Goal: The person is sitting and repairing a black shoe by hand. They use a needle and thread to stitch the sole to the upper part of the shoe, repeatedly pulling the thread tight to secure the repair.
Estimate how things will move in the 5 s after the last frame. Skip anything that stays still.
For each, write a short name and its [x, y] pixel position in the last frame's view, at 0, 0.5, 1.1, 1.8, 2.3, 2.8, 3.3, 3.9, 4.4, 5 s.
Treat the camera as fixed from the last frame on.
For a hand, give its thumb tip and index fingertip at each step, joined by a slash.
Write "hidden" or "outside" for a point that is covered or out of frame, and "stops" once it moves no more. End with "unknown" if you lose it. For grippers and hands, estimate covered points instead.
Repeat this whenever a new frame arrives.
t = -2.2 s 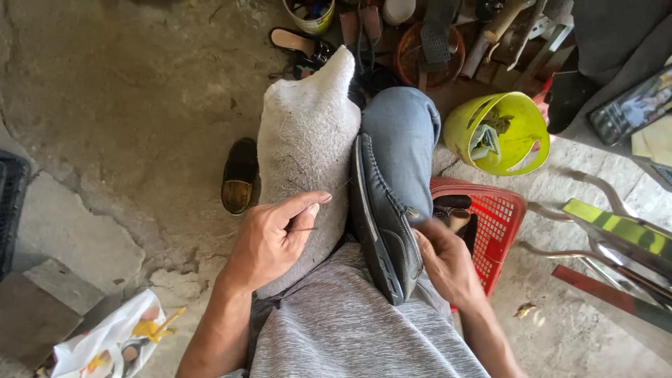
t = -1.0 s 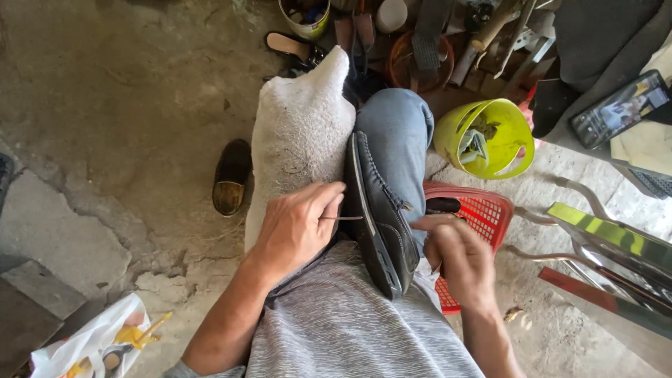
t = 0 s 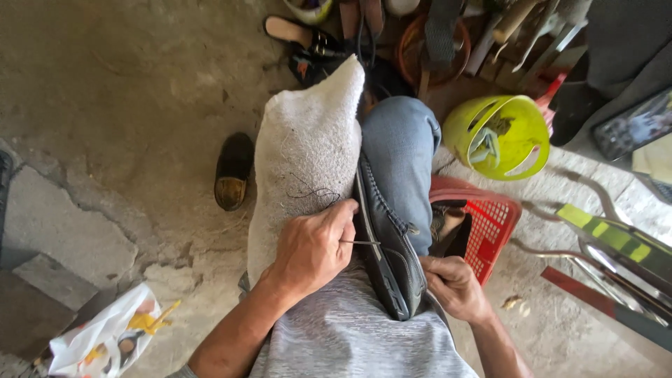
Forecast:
black leather loafer: [388, 237] [382, 237] [409, 255] [408, 258] [408, 257] [394, 246] [389, 238] [386, 240] [372, 246] [388, 249]
stitching awl needle: [354, 242] [239, 204] [417, 243] [420, 231] [418, 234] [372, 220] [367, 217] [361, 213] [342, 224] [351, 220]
black thread: [315, 195] [299, 213] [379, 216] [378, 203] [376, 202] [364, 198] [355, 194] [355, 194] hidden hidden
left hand: [344, 217]/[355, 212] [227, 237]/[234, 218] [384, 265]/[409, 249] [385, 252]/[413, 234] [379, 254]/[411, 235] [329, 240]/[368, 220] [334, 231]/[369, 212] [348, 218]/[360, 208] [331, 233]/[339, 220] [343, 227]/[350, 216]
right hand: [420, 274]/[405, 262] [390, 268]/[379, 233] [451, 269]/[421, 249] [451, 271]/[413, 245] [451, 275]/[416, 250] [414, 275]/[393, 254] [401, 273]/[403, 274] [392, 274]/[395, 271] [475, 253]/[475, 243] [461, 288]/[453, 301]

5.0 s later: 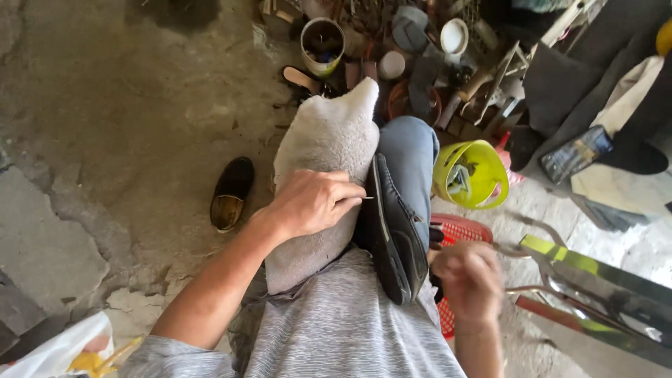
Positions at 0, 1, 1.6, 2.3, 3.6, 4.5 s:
black leather loafer: [395, 229] [375, 225] [373, 227] [378, 231] [393, 210] [388, 213]
stitching awl needle: [365, 197] [358, 190] [355, 195] [350, 201] hidden [324, 224]
left hand: [360, 202]/[364, 197] [350, 191]/[355, 189] [353, 196]/[354, 196] [373, 214]/[326, 216] [320, 205]/[296, 234] [358, 222]/[349, 235]
right hand: [460, 256]/[454, 270] [381, 228]/[373, 229] [383, 228]/[379, 231] [389, 230]/[384, 232] [381, 224]/[379, 200] [370, 199]/[381, 167]

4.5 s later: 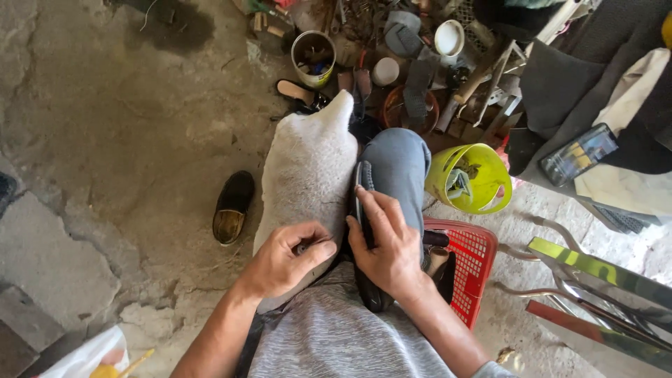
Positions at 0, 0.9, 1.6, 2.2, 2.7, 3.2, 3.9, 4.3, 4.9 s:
black leather loafer: [366, 233] [376, 240] [389, 240] [409, 252] [395, 251] [379, 243] [383, 243] [382, 243] [380, 237]
stitching awl needle: [303, 246] [296, 231] [353, 212] [388, 229] [385, 227] [255, 231] [346, 244] [346, 236] [353, 238]
black thread: [330, 205] [332, 210] hidden hidden hidden [311, 219] [297, 214] stops
left hand: [337, 243]/[329, 256] [319, 226]/[313, 229] [366, 211]/[358, 213] [371, 212]/[385, 213] [379, 208]/[387, 206] [277, 236]/[283, 232] [341, 226]/[355, 217] [341, 228]/[354, 222] [346, 229]/[358, 221]
right hand: [350, 218]/[357, 188] [427, 255]/[417, 240] [403, 240]/[397, 240] [426, 249]/[416, 250] [414, 249]/[415, 261] [404, 252]/[397, 259] [428, 252]/[428, 235] [414, 272]/[412, 283] [395, 297]/[390, 245]

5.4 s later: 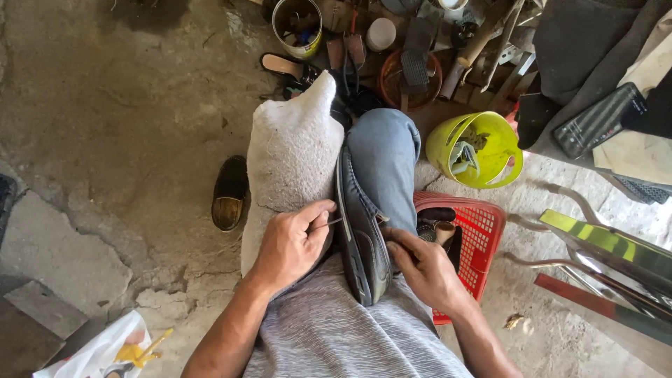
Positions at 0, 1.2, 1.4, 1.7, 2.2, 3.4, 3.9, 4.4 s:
black leather loafer: [362, 226] [371, 234] [391, 245] [394, 249] [392, 247] [372, 232] [370, 227] [372, 226]
stitching awl needle: [329, 223] [335, 238] [298, 233] [313, 225] [398, 225] [351, 217] hidden hidden
black thread: [275, 209] [275, 219] [304, 215] [345, 209] [331, 200] [324, 210] hidden hidden
left hand: [323, 220]/[335, 207] [340, 223]/[351, 217] [317, 217]/[322, 198] [314, 237]/[320, 208] [361, 242]/[390, 227] [323, 236]/[348, 216] [308, 217]/[355, 209] [328, 222]/[349, 210]
right hand: [392, 247]/[382, 232] [379, 258]/[370, 226] [430, 259]/[407, 227] [437, 260]/[403, 232] [435, 262]/[403, 246] [378, 257]/[379, 256] [376, 254]/[382, 256] [375, 256]/[368, 245]

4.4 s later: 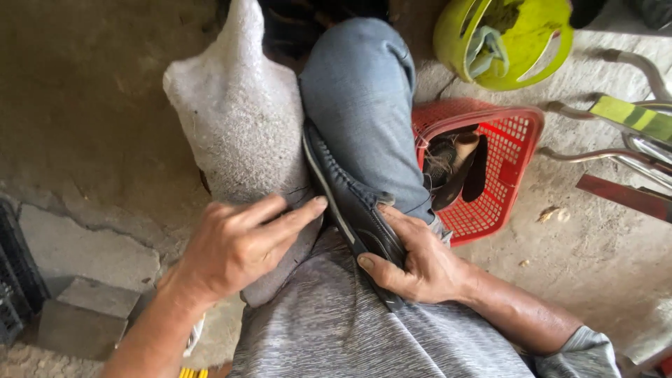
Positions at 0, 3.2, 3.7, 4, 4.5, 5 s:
black leather loafer: [357, 212] hidden hidden hidden [355, 232] [356, 207]
stitching awl needle: hidden hidden hidden hidden [215, 256] [314, 226]

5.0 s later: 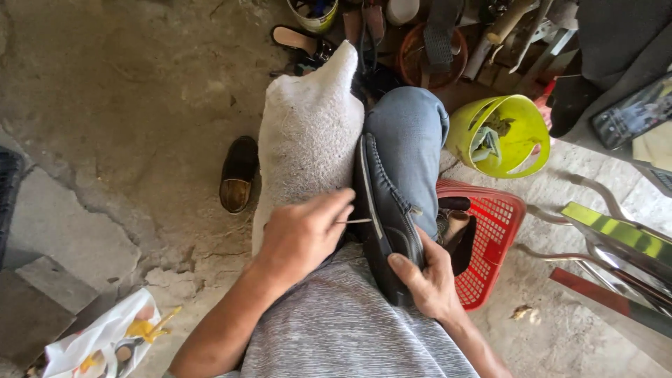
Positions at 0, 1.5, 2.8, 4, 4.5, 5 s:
black leather loafer: [388, 218] [388, 225] [400, 233] [390, 228] stops
stitching awl needle: [355, 222] [333, 216] [379, 222] [354, 238] [348, 237] [354, 244]
black thread: hidden [342, 212] hidden [289, 201] [294, 204] [298, 208]
left hand: [350, 214]/[353, 194] [344, 226]/[330, 241] [372, 205]/[387, 192] [351, 225]/[357, 192] [352, 224]/[362, 221] [350, 229]/[364, 226]
right hand: [394, 255]/[389, 238] [455, 276]/[437, 285] [426, 242]/[425, 243] [425, 244]/[420, 231] [423, 251]/[428, 271] [421, 242]/[413, 229]

